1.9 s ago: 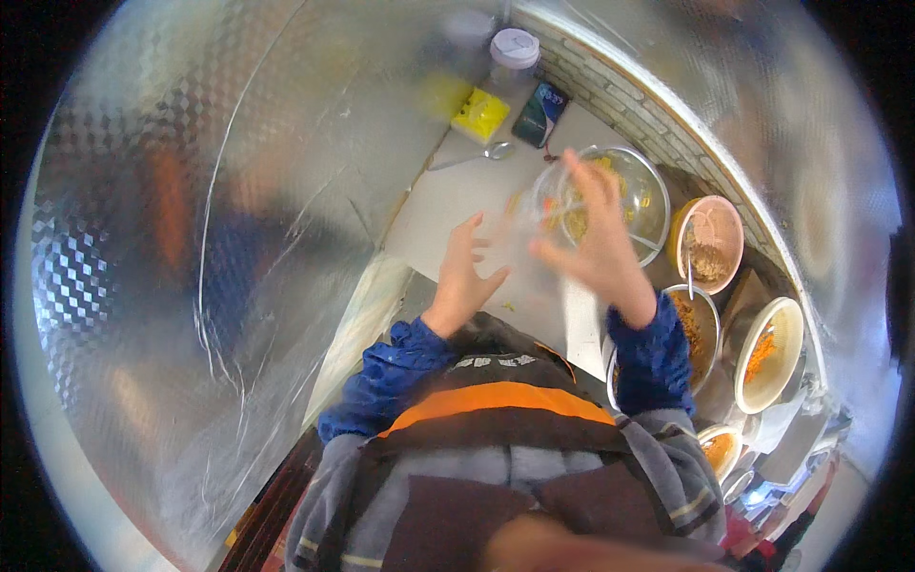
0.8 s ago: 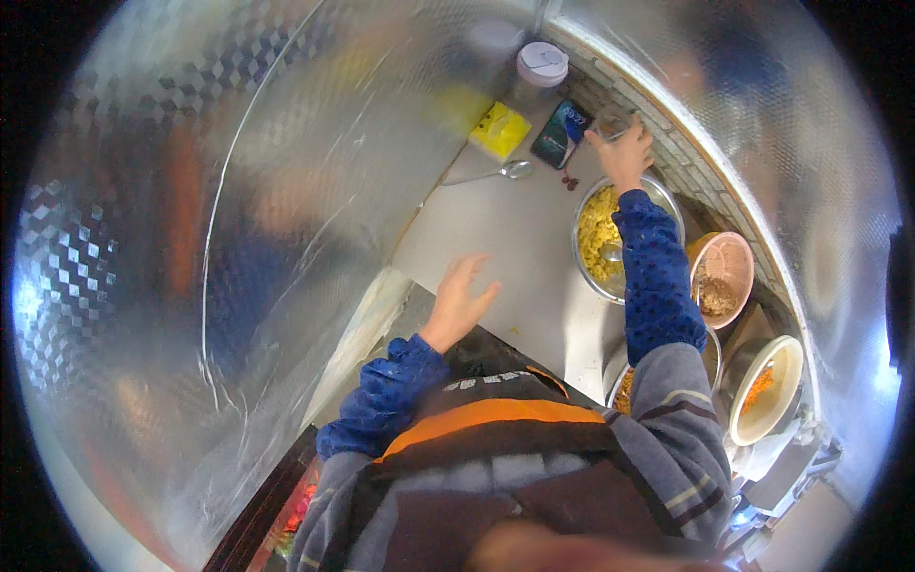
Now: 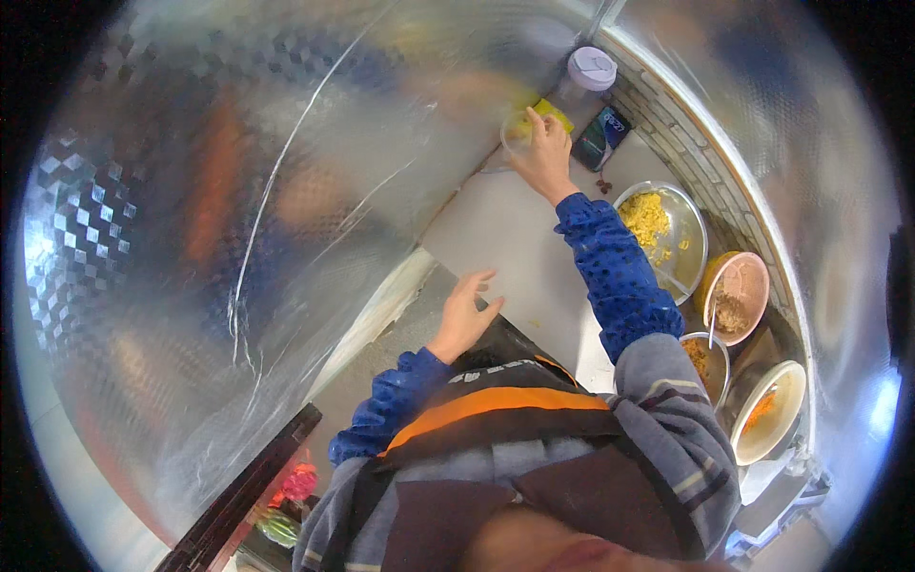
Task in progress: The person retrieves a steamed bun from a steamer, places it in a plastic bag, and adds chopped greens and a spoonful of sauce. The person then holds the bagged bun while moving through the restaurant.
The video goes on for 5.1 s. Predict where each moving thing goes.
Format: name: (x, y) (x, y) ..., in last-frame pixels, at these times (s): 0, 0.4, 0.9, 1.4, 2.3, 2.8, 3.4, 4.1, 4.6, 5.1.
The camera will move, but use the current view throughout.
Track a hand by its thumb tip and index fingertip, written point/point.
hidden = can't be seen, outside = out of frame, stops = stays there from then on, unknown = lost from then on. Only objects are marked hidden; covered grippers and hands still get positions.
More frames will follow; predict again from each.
left hand: (501, 301)/(494, 273) (498, 300)/(490, 272) (502, 303)/(496, 275) (542, 327)/(547, 315) (460, 482)/(465, 485) (378, 531)/(379, 534) (331, 538)/(333, 540) (265, 512)/(269, 518) (248, 509)/(255, 513) (237, 503)/(248, 506)
right hand: (511, 150)/(530, 110) (514, 153)/(524, 112) (520, 177)/(528, 131) (533, 308)/(523, 304) (499, 507)/(492, 490) (394, 551)/(400, 544) (328, 543)/(336, 546) (267, 508)/(270, 514) (250, 509)/(253, 512) (249, 503)/(247, 500)

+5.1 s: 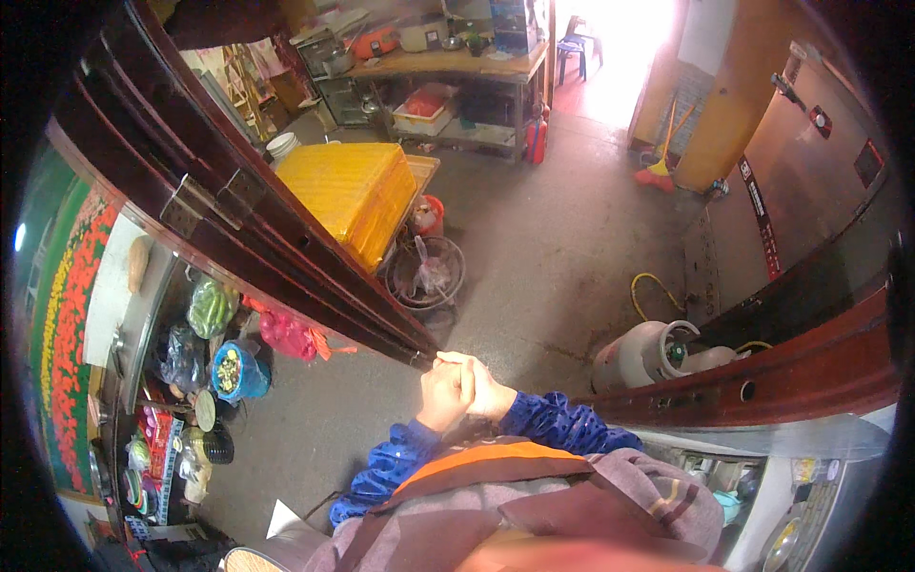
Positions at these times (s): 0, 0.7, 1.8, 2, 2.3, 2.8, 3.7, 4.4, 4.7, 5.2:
left hand: (468, 362)/(463, 383) (458, 351)/(455, 362) (454, 347)/(465, 351) (480, 361)/(473, 347) (486, 359)/(475, 337) (421, 347)/(440, 356) (438, 351)/(443, 373) (474, 374)/(475, 359) (411, 357)/(432, 384) (427, 352)/(427, 382)
right hand: (451, 376)/(435, 362) (460, 348)/(450, 355) (444, 392)/(447, 378) (445, 368)/(462, 358) (493, 351)/(474, 348) (461, 372)/(444, 365) (442, 408)/(430, 383) (472, 355)/(484, 381) (444, 391)/(438, 381) (436, 400)/(437, 396)

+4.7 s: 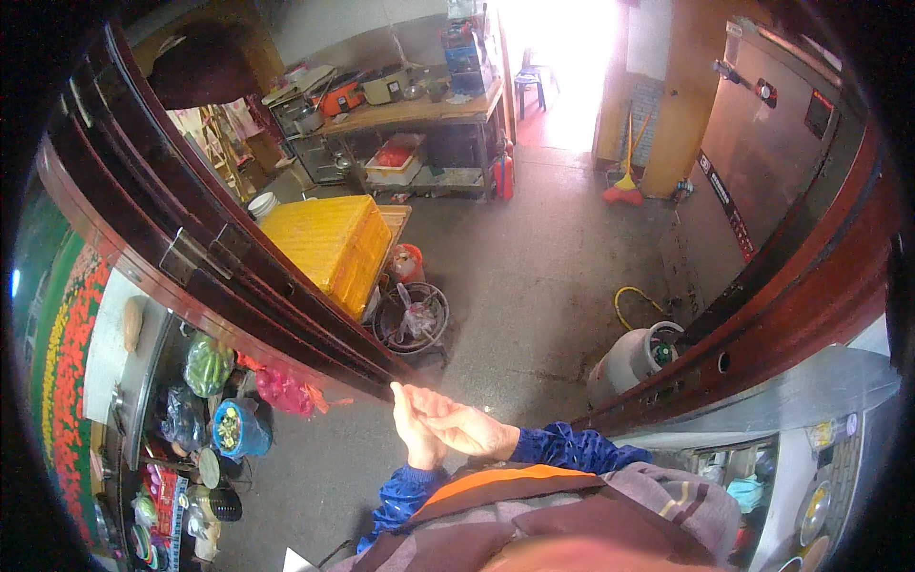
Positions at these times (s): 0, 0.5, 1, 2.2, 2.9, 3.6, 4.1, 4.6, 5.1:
left hand: (393, 384)/(416, 407) (411, 382)/(414, 410) (413, 381)/(460, 379) (475, 390)/(477, 360) (472, 390)/(456, 369) (496, 418)/(488, 363) (505, 381)/(510, 388) (475, 380)/(480, 396) (483, 386)/(480, 362)
right hand: (428, 412)/(421, 404) (423, 424)/(424, 421) (439, 409)/(438, 402) (479, 370)/(460, 373) (484, 368)/(463, 365) (481, 391)/(471, 413) (489, 383)/(482, 391) (474, 399)/(465, 399) (489, 363)/(461, 363)

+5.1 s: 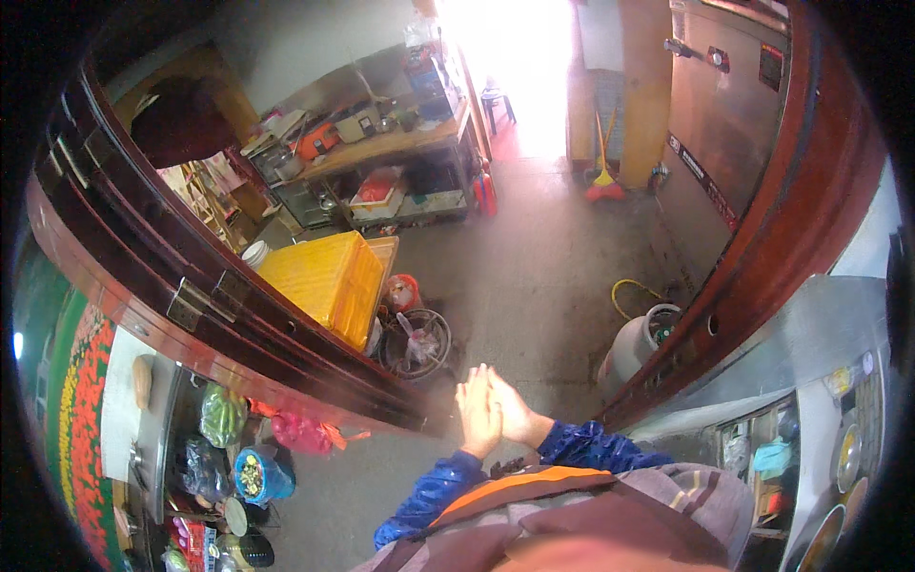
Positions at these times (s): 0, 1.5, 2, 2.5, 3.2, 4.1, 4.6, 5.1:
left hand: (487, 393)/(481, 372) (506, 392)/(500, 383) (486, 383)/(492, 392) (457, 383)/(475, 367) (416, 405)/(438, 395) (439, 389)/(433, 372) (447, 403)/(449, 409) (466, 293)/(468, 297)
right hand: (490, 371)/(464, 375) (478, 406)/(467, 392) (479, 406)/(466, 405) (462, 407)/(441, 391) (442, 390)/(424, 399) (428, 390)/(417, 400) (528, 286)/(522, 293) (574, 281)/(575, 284)

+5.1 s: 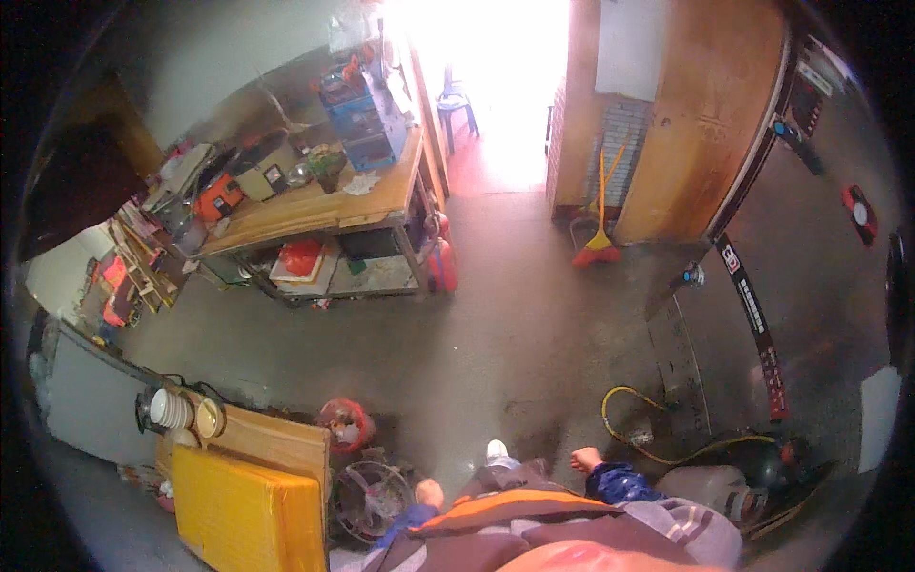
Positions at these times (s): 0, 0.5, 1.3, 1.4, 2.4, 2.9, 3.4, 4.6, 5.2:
left hand: (431, 482)/(434, 483) (454, 343)/(449, 351) (455, 183)/(454, 188) (455, 178)/(455, 183) (468, 103)/(469, 105) (482, 90)/(481, 90) (495, 74)/(495, 76) (541, 53)/(541, 55) (538, 51)/(538, 52)
right hand: (570, 453)/(571, 457) (602, 394)/(602, 399) (518, 151)/(517, 156) (520, 149)/(519, 154) (521, 82)/(518, 86) (524, 63)/(524, 65) (552, 78)/(550, 79) (573, 60)/(572, 60) (575, 49)/(575, 49)

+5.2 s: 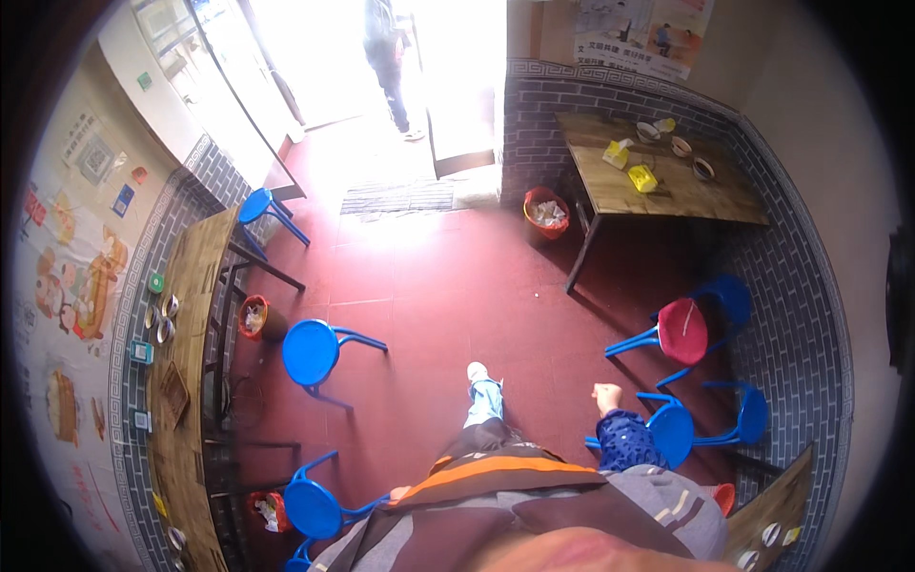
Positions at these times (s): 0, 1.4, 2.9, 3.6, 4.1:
thin translucent plastic bag: hidden hidden (504, 6) (381, 77) (314, 94)
left hand: (409, 482)/(411, 484) (399, 224)/(401, 227) (500, 7)/(502, 9) (372, 83)/(372, 82) (302, 99)/(307, 102)
right hand: (595, 388)/(593, 394) outside (506, 16)/(504, 13) (377, 70)/(373, 67) (313, 88)/(313, 89)

